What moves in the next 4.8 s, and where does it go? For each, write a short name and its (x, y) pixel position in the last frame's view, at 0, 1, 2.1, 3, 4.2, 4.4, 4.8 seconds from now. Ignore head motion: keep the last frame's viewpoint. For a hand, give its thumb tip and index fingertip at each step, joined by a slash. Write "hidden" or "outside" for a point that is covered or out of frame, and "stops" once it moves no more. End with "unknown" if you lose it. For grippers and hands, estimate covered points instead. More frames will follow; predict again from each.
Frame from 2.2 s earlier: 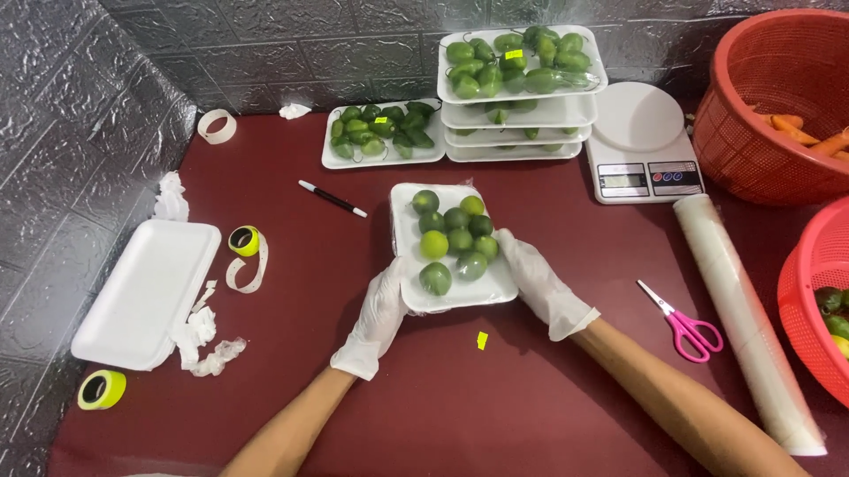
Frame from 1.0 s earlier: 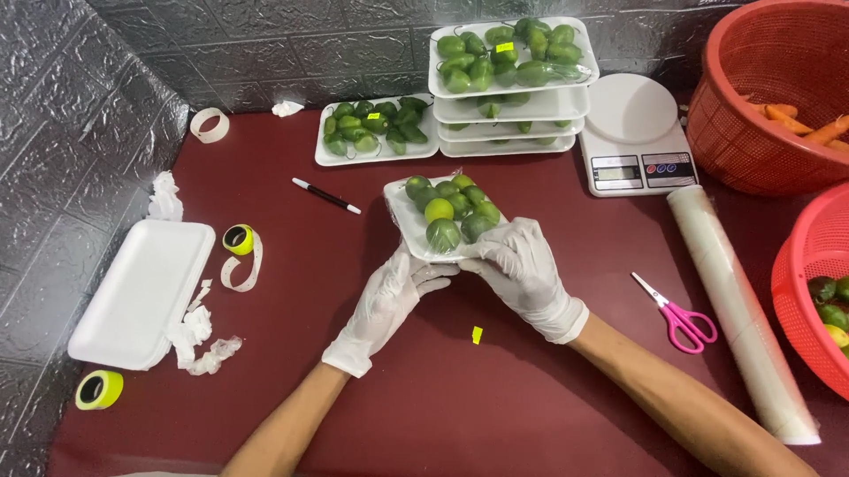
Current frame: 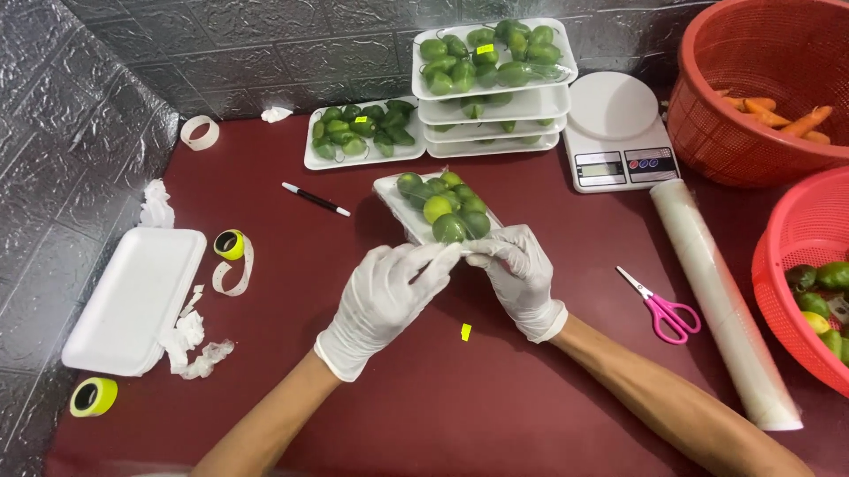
plastic-wrapped white tray of limes: (439, 212) (447, 207) (451, 201) stops
left hand: (448, 266)/(450, 251) (459, 236)/(457, 233) (473, 242)/(465, 247) (477, 236)/(472, 235) (475, 228)/(476, 199) (466, 222)/(468, 194) (476, 227)/(482, 224)
right hand: (468, 253)/(473, 243) (475, 244)/(480, 235) (474, 237)/(486, 232) (472, 235)/(485, 229) (480, 232)/(491, 226) stops

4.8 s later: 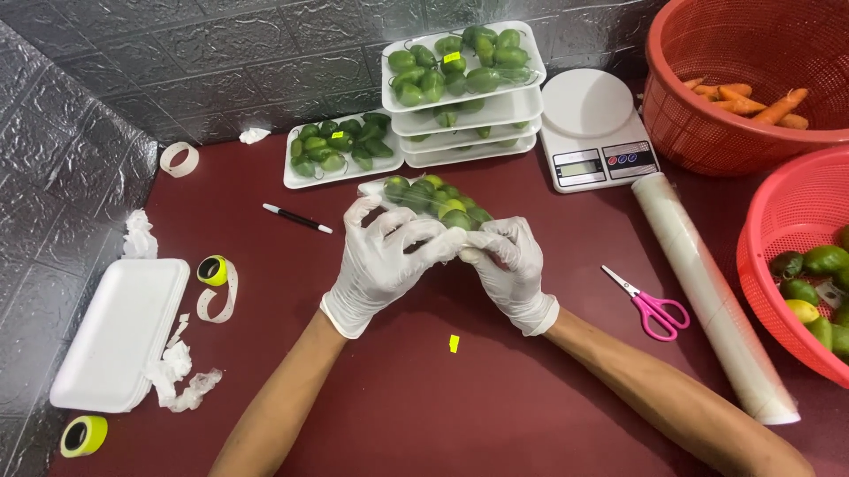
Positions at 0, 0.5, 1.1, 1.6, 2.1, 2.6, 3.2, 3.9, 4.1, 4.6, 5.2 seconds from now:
left hand: (451, 239)/(456, 236) (451, 239)/(449, 247) (442, 248)/(452, 250) (433, 227)/(436, 205) (445, 227)/(441, 212) (451, 252)/(464, 257) (464, 242)/(455, 247) (448, 225)/(435, 229) (446, 225)/(436, 227) (451, 240)/(450, 237) (439, 252)/(456, 251)
right hand: (461, 248)/(466, 234) (463, 241)/(469, 221) (463, 241)/(474, 230) (476, 243)/(484, 232) (476, 243)/(479, 226) (478, 240)/(484, 228) (477, 250)/(479, 232) (467, 248)/(471, 236) (466, 253)/(476, 232) (472, 252)/(473, 236) (473, 253)/(478, 230)

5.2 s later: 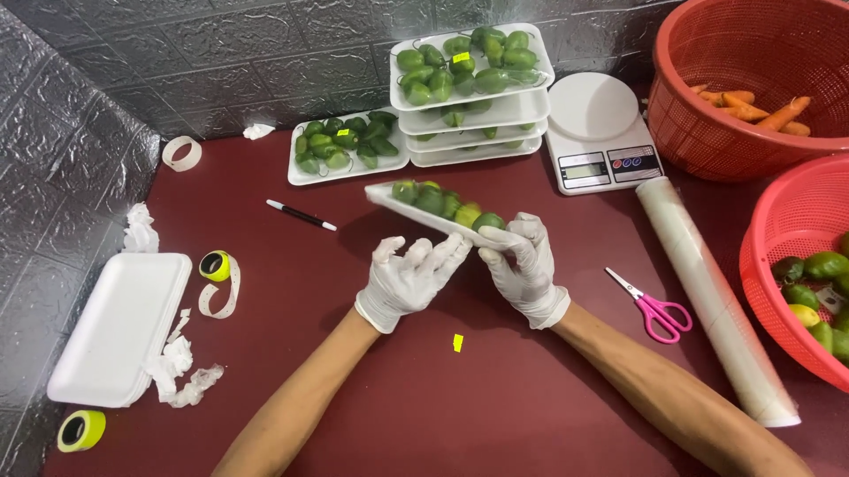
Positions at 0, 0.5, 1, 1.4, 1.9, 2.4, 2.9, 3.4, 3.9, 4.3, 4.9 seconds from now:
plastic-wrapped white tray of limes: (444, 215) (450, 211) (457, 227) (457, 226) (443, 221) (441, 223) (440, 223) (440, 223) (442, 218) stops
left hand: (444, 251)/(462, 250) (453, 263)/(470, 246) (453, 234)/(439, 219) (457, 238)/(442, 226) (457, 235)/(451, 229) (453, 234)/(451, 228) (452, 238)/(455, 228) (444, 270)/(456, 241) (448, 253)/(456, 236) (453, 256)/(459, 238) (435, 258)/(455, 230)
right hand: (479, 253)/(485, 230) (484, 238)/(497, 229) (491, 236)/(502, 224) (492, 232)/(498, 226) (481, 233)/(490, 221) (479, 236)/(490, 224) (476, 236)/(488, 225) (479, 233)/(488, 224) (472, 227)/(492, 219) (475, 227)/(491, 221) (475, 222)/(490, 213)

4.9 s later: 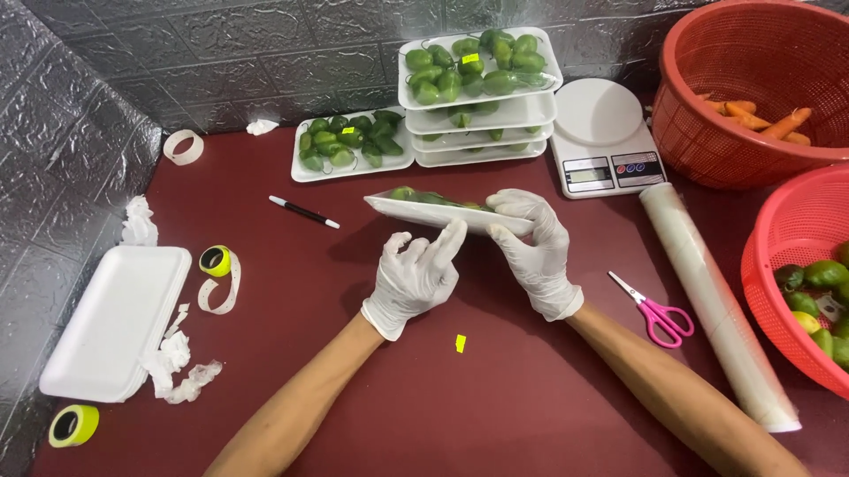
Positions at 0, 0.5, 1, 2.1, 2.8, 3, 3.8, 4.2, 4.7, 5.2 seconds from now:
left hand: (441, 258)/(464, 229) (420, 206)/(400, 161) (417, 215)/(413, 207) (407, 207)/(413, 196) (410, 211)/(416, 200) (415, 221)/(423, 203) (422, 234)/(422, 215) (416, 236)/(423, 218) (395, 211)/(372, 167) (406, 216)/(393, 206)
right hand: (484, 222)/(499, 213) (487, 209)/(501, 190) (474, 216)/(475, 196) (463, 222)/(472, 204) (453, 221)/(461, 200) (455, 221)/(461, 198) (451, 217)/(460, 195) (437, 219)/(449, 206) (441, 216)/(448, 208) (434, 219)/(447, 208)

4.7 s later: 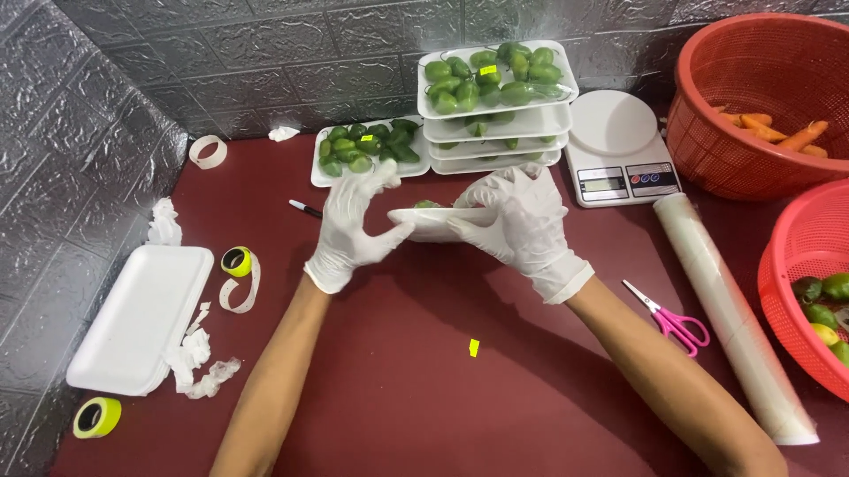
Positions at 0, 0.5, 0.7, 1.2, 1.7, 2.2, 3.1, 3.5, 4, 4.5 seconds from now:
plastic-wrapped white tray of limes: (474, 223) (478, 224) (482, 223) (491, 216) (493, 217) (494, 212) (499, 217) (502, 219) (506, 220) (505, 213)
left hand: (413, 215)/(394, 172) (424, 219)/(413, 210) (432, 213)/(424, 199) (420, 195)/(417, 200) (430, 215)/(427, 218) (436, 212)/(433, 211) (449, 221)/(397, 180) (453, 213)/(415, 171) (458, 235)/(436, 173) (457, 229)/(450, 208)
right hand: (458, 221)/(465, 213) (451, 224)/(464, 213) (452, 221)/(463, 207) (457, 211)/(468, 202) (459, 211)/(472, 202) (466, 202)/(476, 191) (459, 216)/(474, 204) (460, 219)/(475, 201) (461, 224)/(478, 201) (465, 214)/(484, 184)

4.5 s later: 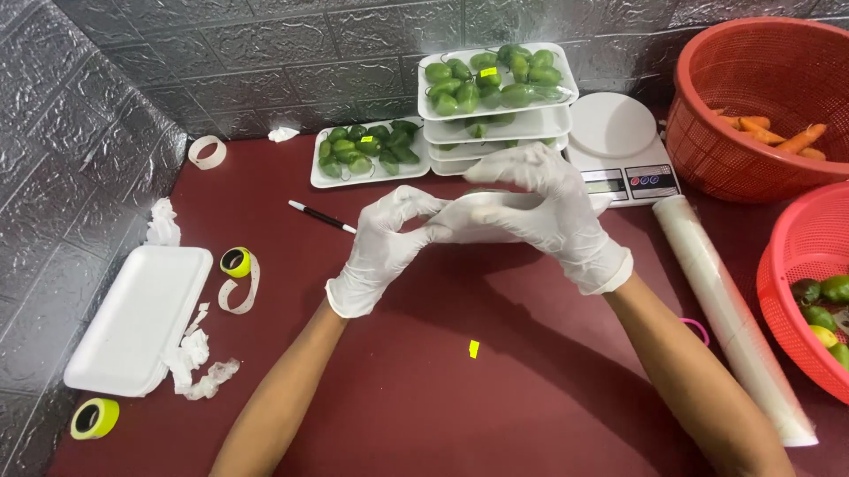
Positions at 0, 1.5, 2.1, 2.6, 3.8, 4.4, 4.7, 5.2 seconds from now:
left hand: (459, 232)/(451, 211) (425, 196)/(423, 192) (431, 202)/(435, 217) (450, 228)/(456, 222) (448, 213)/(445, 205) (455, 213)/(429, 216) (458, 222)/(420, 183) (464, 223)/(449, 184)
right hand: (467, 217)/(486, 188) (464, 200)/(480, 190) (467, 197)/(484, 192) (477, 198)/(493, 193) (484, 202)/(500, 178) (472, 223)/(482, 188) (469, 224)/(491, 190) (467, 219)/(490, 181)

